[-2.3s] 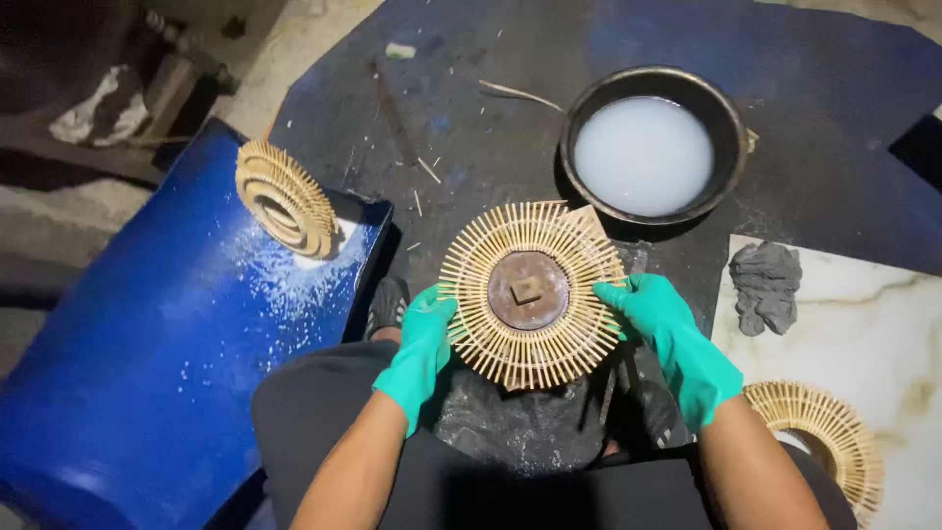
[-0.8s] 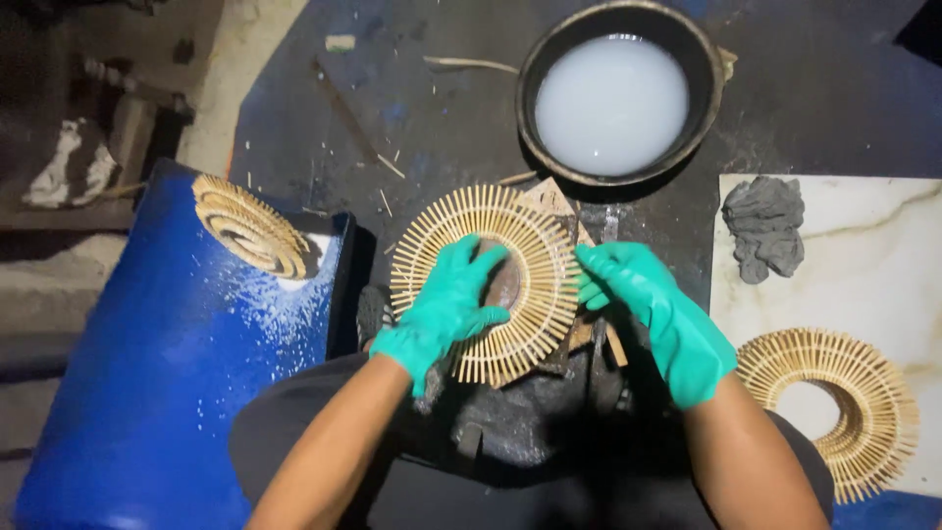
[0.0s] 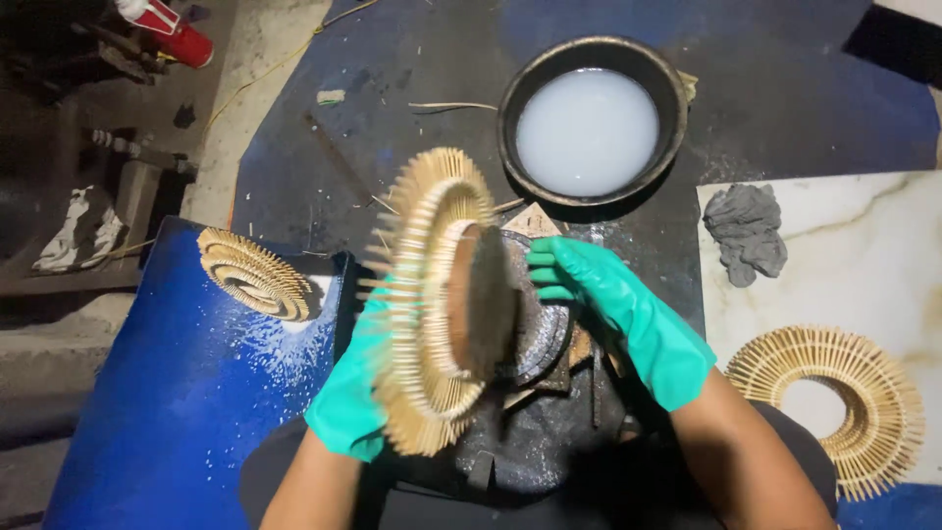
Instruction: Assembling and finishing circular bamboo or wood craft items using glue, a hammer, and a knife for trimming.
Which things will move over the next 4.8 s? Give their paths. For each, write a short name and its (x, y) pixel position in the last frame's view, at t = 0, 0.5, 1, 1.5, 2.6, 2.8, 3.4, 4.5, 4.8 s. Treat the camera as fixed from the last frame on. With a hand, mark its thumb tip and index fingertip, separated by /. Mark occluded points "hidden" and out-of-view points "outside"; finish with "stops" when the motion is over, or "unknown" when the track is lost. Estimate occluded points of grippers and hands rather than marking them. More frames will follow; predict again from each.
spoked bamboo ring with brown wooden center disc: (439, 302) (479, 317) (512, 313) (515, 301) (519, 325) (522, 340) (517, 337) (527, 316) (526, 309)
long dark metal knife: (596, 380) (596, 380) (596, 380) (625, 286) hidden hidden hidden hidden hidden
left hand: (411, 296)/(413, 276) (372, 300)/(409, 296) (461, 313)/(430, 283) (526, 337)/(497, 271) (501, 293)/(484, 273) (512, 260)/(511, 257) (507, 253)/(504, 248) (513, 287)/(492, 233) (512, 284)/(491, 235)
right hand: (561, 247)/(538, 253) (576, 271)/(569, 286) (623, 278)/(650, 274) (628, 324)/(676, 295) (565, 272)/(591, 275) (530, 260)/(550, 259) (533, 245)/(551, 247) (557, 242)/(584, 244) (557, 235)/(582, 238)

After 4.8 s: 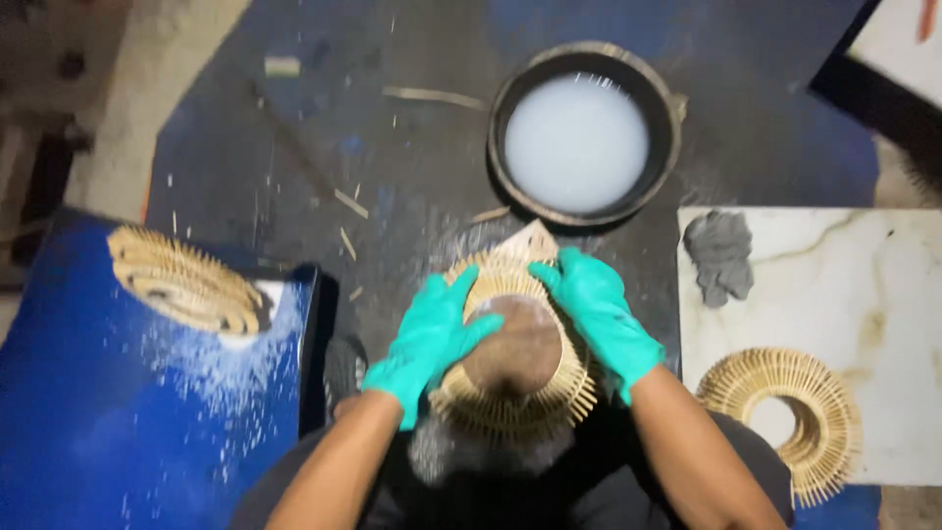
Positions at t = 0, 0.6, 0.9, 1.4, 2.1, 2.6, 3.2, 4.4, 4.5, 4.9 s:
long dark metal knife: hidden hidden hidden hidden hidden hidden hidden (642, 373) (643, 359) (643, 304)
left hand: (498, 320)/(473, 263) (501, 340)/(466, 271) (497, 335)/(458, 268) (492, 343)/(451, 278) (488, 341)/(446, 280) (493, 348)/(442, 278) (482, 355)/(433, 280) (481, 353)/(429, 292) (478, 359)/(430, 296) (473, 345)/(430, 297)
right hand: (541, 264)/(563, 266) (549, 278)/(576, 286) (565, 260)/(591, 274) (571, 250)/(589, 260) (574, 256)/(590, 278) (547, 276)/(576, 287) (540, 279)/(563, 289) (609, 275)/(639, 286) (610, 314)/(644, 315) (634, 319)/(644, 328)

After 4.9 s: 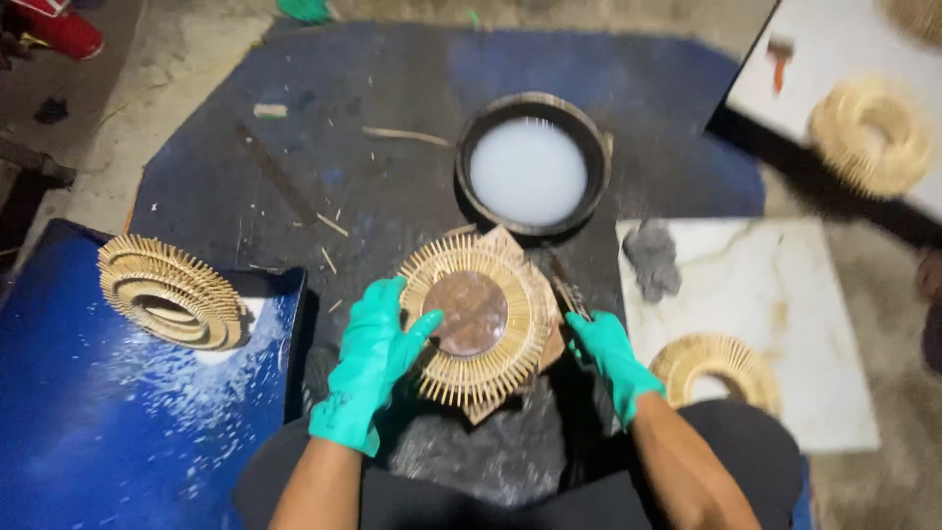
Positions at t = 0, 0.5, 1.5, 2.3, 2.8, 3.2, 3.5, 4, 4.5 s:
long dark metal knife: (575, 306) (553, 293) (583, 289) (584, 294) (595, 303) (589, 305) (597, 296) (562, 446) (555, 453)
short bamboo stick: hidden (516, 285) (536, 310) (537, 310) (542, 314) (540, 316) (551, 302) (530, 405) (525, 410)
left hand: (435, 324)/(399, 286) (487, 251)/(483, 249) (471, 349)/(440, 281) (480, 343)/(447, 279) (471, 348)/(466, 288) (481, 353)/(465, 281) (481, 354)/(467, 282) stops
right hand: (569, 321)/(579, 331) (557, 313)/(561, 324) (568, 308)/(582, 317) (569, 311)/(586, 316) (577, 314)/(595, 324) (573, 316)/(595, 315) (582, 311)/(592, 325) (560, 431)/(531, 452) (558, 428)/(528, 447)

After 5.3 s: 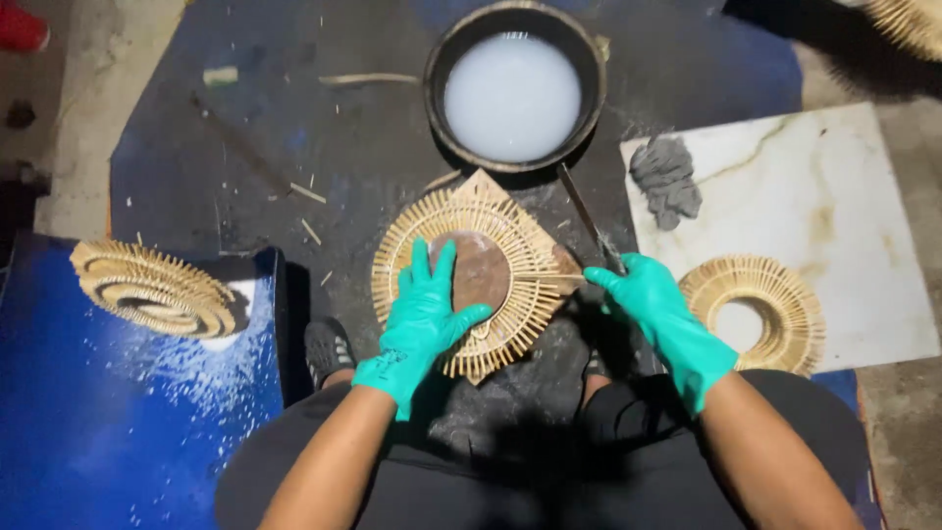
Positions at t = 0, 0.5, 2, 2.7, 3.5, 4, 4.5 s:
long dark metal knife: (608, 258) (618, 236) (668, 303) (666, 298) (649, 297) (657, 297) (628, 254)
short bamboo stick: (553, 277) (561, 261) (521, 320) (521, 323) (502, 332) (500, 321) (550, 273)
left hand: (485, 314)/(445, 244) (475, 330)/(457, 256) (452, 320)/(471, 276) (455, 324)/(449, 260) (456, 326)/(457, 264) (458, 326)/(459, 268) (470, 316)/(443, 251)
right hand: (591, 271)/(611, 278) (593, 260)/(611, 270) (574, 304)/(569, 289) (577, 299)/(573, 286) (557, 303)/(552, 290) (562, 295)/(559, 278) (590, 270)/(612, 267)

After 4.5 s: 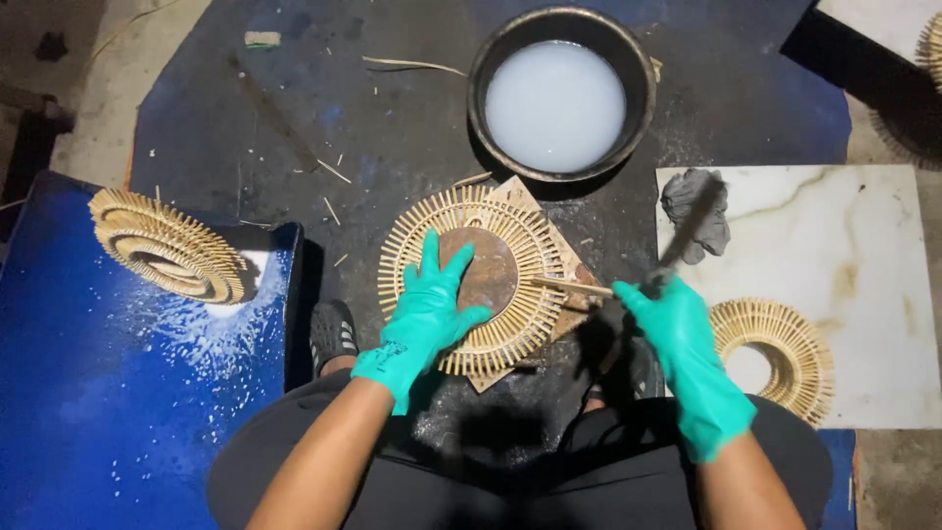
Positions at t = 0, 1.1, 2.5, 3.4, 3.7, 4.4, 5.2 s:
long dark metal knife: (656, 280) (656, 277) (639, 329) (641, 272) (631, 279) (635, 283) (657, 368)
short bamboo stick: (573, 287) (572, 284) (588, 325) (569, 285) (563, 289) (562, 285) (516, 360)
left hand: (486, 319)/(468, 249) (485, 326)/(475, 253) (479, 341)/(493, 273) (484, 347)/(487, 274) (487, 347)/(488, 271) (486, 336)/(476, 266) (481, 314)/(487, 256)
right hand: (615, 290)/(637, 289) (612, 284)/(632, 292) (615, 317)/(617, 328) (600, 283)/(637, 285) (598, 287)/(632, 286) (605, 282)/(629, 278) (574, 348)/(584, 330)

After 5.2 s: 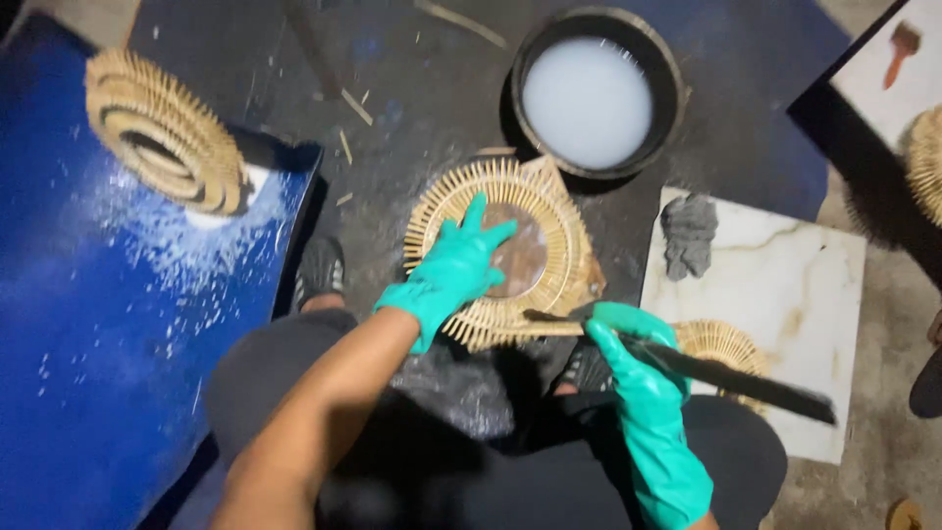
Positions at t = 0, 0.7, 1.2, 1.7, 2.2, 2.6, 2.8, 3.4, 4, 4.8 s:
spoked bamboo ring with brown wooden center disc: (497, 253) (507, 250) (508, 245) (501, 244) (502, 242) (510, 241) (506, 240) (507, 240) (519, 245) (521, 246)
long dark metal knife: (677, 362) (690, 249) (647, 234) (628, 368) (619, 370) (628, 353) (620, 371) (646, 358) (677, 284) (672, 285)
short bamboo stick: (536, 330) (604, 250) (580, 245) (581, 369) (577, 384) (585, 383) (582, 399) (602, 357) (605, 270) (604, 266)
left hand: (493, 279)/(513, 223) (508, 286)/(503, 213) (508, 292)/(514, 216) (509, 291)/(506, 216) (508, 289)/(504, 215) (505, 288)/(520, 218) (506, 287)/(518, 217) (500, 287)/(520, 227) (504, 296)/(524, 226) (499, 294)/(531, 231)
right hand: (599, 329)/(610, 314) (648, 253)/(667, 261) (617, 242)/(643, 245) (626, 321)/(605, 305) (615, 329)/(592, 313) (633, 316)/(608, 304) (624, 319)/(595, 311) (640, 318)/(635, 298) (644, 276)/(716, 249) (642, 279)/(698, 250)

